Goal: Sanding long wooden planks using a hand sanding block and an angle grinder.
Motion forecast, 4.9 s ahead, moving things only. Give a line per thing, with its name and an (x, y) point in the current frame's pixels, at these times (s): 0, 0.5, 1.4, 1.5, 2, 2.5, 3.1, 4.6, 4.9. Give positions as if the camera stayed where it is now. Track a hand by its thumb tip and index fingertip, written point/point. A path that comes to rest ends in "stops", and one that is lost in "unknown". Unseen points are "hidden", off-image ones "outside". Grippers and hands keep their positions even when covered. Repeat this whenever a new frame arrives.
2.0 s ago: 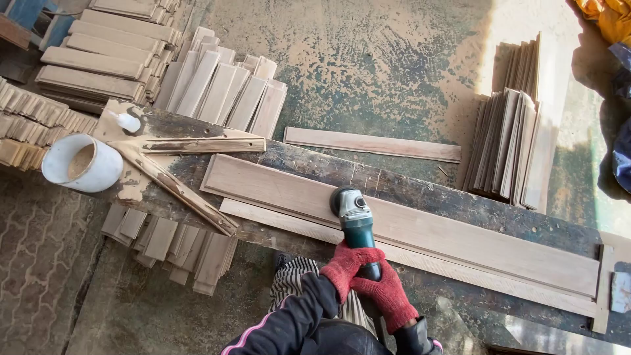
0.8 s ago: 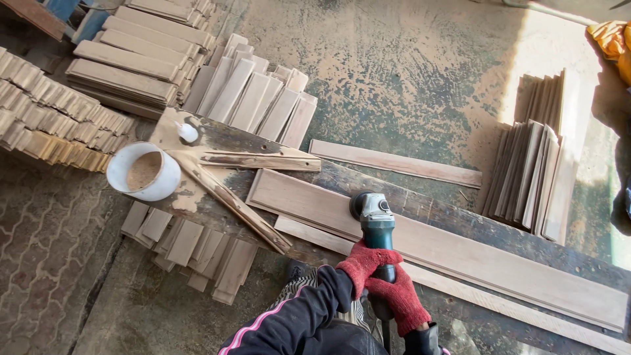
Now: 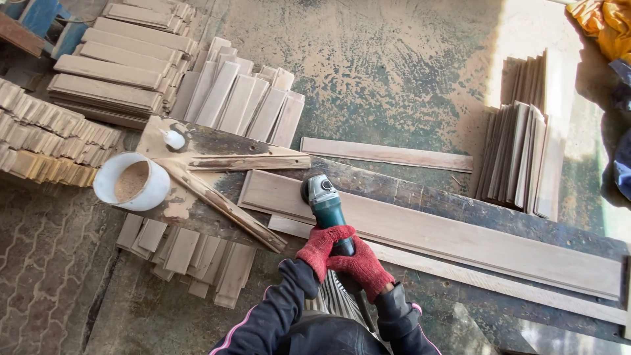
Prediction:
teal angle grinder with sanding disc: (329, 215) (443, 246) (366, 232) (343, 221) (292, 210) (341, 225) (335, 220) (395, 231) (454, 248)
left hand: (349, 229)/(338, 222) (462, 272)/(450, 258) (378, 253)/(374, 245) (356, 244)/(351, 236) (305, 229)/(305, 224) (351, 248)/(349, 237) (350, 240)/(346, 234) (414, 253)/(405, 243) (473, 272)/(460, 259)
right hand: (319, 268)/(333, 252) (427, 288)/(429, 277) (352, 276)/(361, 265) (332, 269)/(339, 257) (286, 258)/(295, 243) (330, 271)/(333, 263) (327, 267)/(335, 252) (387, 276)/(386, 262) (439, 288)/(437, 277)

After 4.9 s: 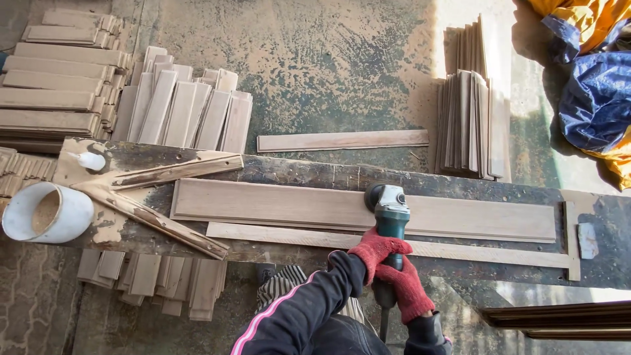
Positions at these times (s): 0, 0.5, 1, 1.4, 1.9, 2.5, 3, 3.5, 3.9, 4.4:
teal angle grinder with sanding disc: (390, 228) (360, 232) (258, 229) (282, 226) (386, 237) (348, 225) (363, 231) (438, 238) (426, 238) (338, 236)
left hand: (406, 249)/(398, 238) (375, 254)/(369, 243) (279, 247)/(279, 240) (301, 245)/(299, 238) (397, 261)/(391, 249) (366, 246)/(358, 238) (381, 251)/(369, 244) (454, 261)/(439, 247) (440, 262)/(427, 248) (350, 260)/(346, 247)
right hand: (380, 270)/(380, 259) (351, 277)/(355, 265) (265, 280)/(272, 261) (285, 276)/(291, 257) (369, 276)/(368, 267) (343, 275)/(345, 260) (358, 284)/(359, 266) (419, 279)/(417, 268) (408, 280)/(405, 269) (328, 284)/(327, 275)

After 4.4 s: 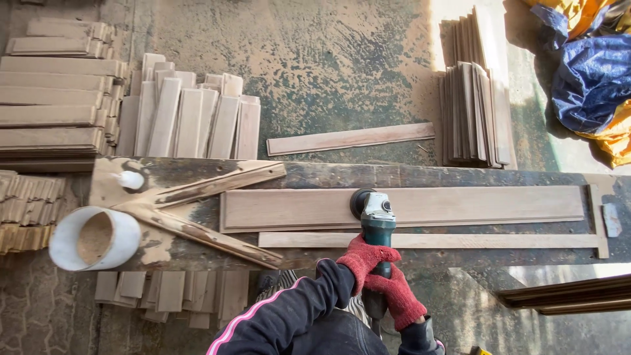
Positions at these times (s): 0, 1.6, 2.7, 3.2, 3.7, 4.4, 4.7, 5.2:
teal angle grinder with sanding disc: (377, 234) outside (612, 248) (625, 224) outside stops
small pale blue sanding block: (611, 220) (611, 220) (611, 220) (611, 220) (594, 209) (500, 174) (469, 183) (459, 177)
left hand: (394, 255)/(384, 243) outside (461, 223)/(449, 208) (490, 217)/(471, 199) (460, 216)/(443, 197) (352, 205)/(327, 183) (347, 201)/(323, 180) (343, 201)/(324, 181)
right hand: (369, 281)/(365, 272) outside (581, 258)/(602, 259) (548, 192)/(575, 177) (548, 219)/(565, 204) (469, 192)/(472, 185) (445, 209)/(448, 190) (430, 206)/(436, 186)

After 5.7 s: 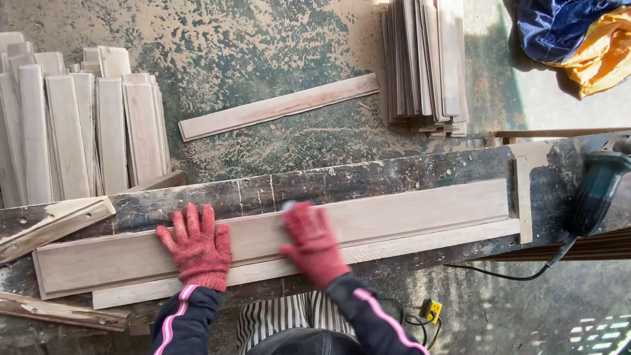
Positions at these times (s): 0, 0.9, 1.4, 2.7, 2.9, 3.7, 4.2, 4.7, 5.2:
small pale blue sanding block: (294, 212) (339, 226) (311, 241) (361, 219) (254, 234) (307, 222) (303, 232) (341, 227) (347, 229)
right hand: (290, 246)/(295, 211) (322, 260)/(343, 224) (302, 271)/(316, 232) (368, 222)/(387, 195) (265, 265)/(269, 225) (339, 232)/(354, 200) (344, 230)/(363, 202) (372, 220)/(396, 198) (377, 217)/(395, 197)

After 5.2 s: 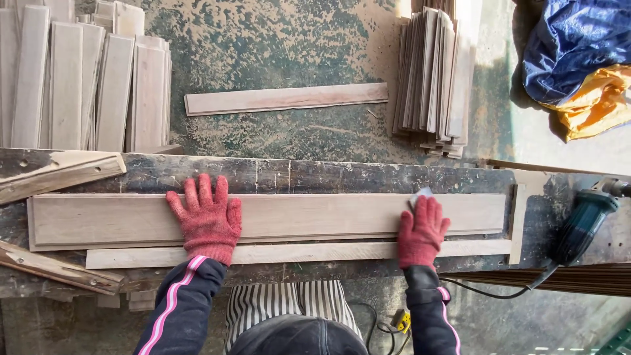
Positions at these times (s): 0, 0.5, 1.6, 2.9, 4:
small pale blue sanding block: (422, 201) (401, 192) (386, 221) (281, 202) (491, 193)
left hand: (237, 202)/(220, 181) (235, 200)/(218, 178) (231, 199)/(213, 177) (229, 195)/(212, 174) (345, 195)/(339, 187)
right hand: (391, 212)/(410, 195) (382, 207)/(395, 190) (360, 229)/(375, 214) (280, 224)/(281, 201) (484, 194)/(492, 186)

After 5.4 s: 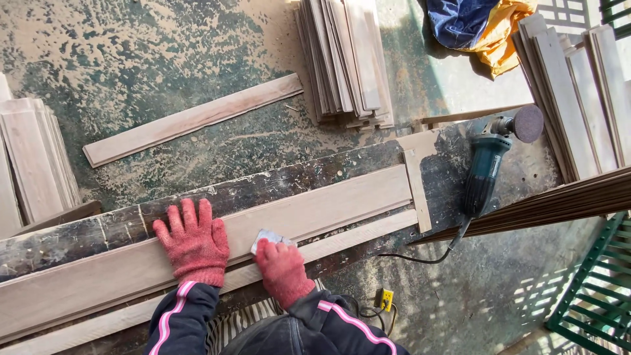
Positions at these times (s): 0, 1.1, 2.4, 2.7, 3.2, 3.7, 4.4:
small pale blue sanding block: (270, 244) (407, 196) (350, 208) (263, 252) (262, 239) (320, 197) (250, 221)
right hand: (276, 245)/(273, 236) (396, 193)/(401, 199) (336, 217)/(342, 210) (262, 252)/(261, 247) (252, 262)/(259, 234) (294, 225)/(316, 194) (243, 256)/(244, 220)

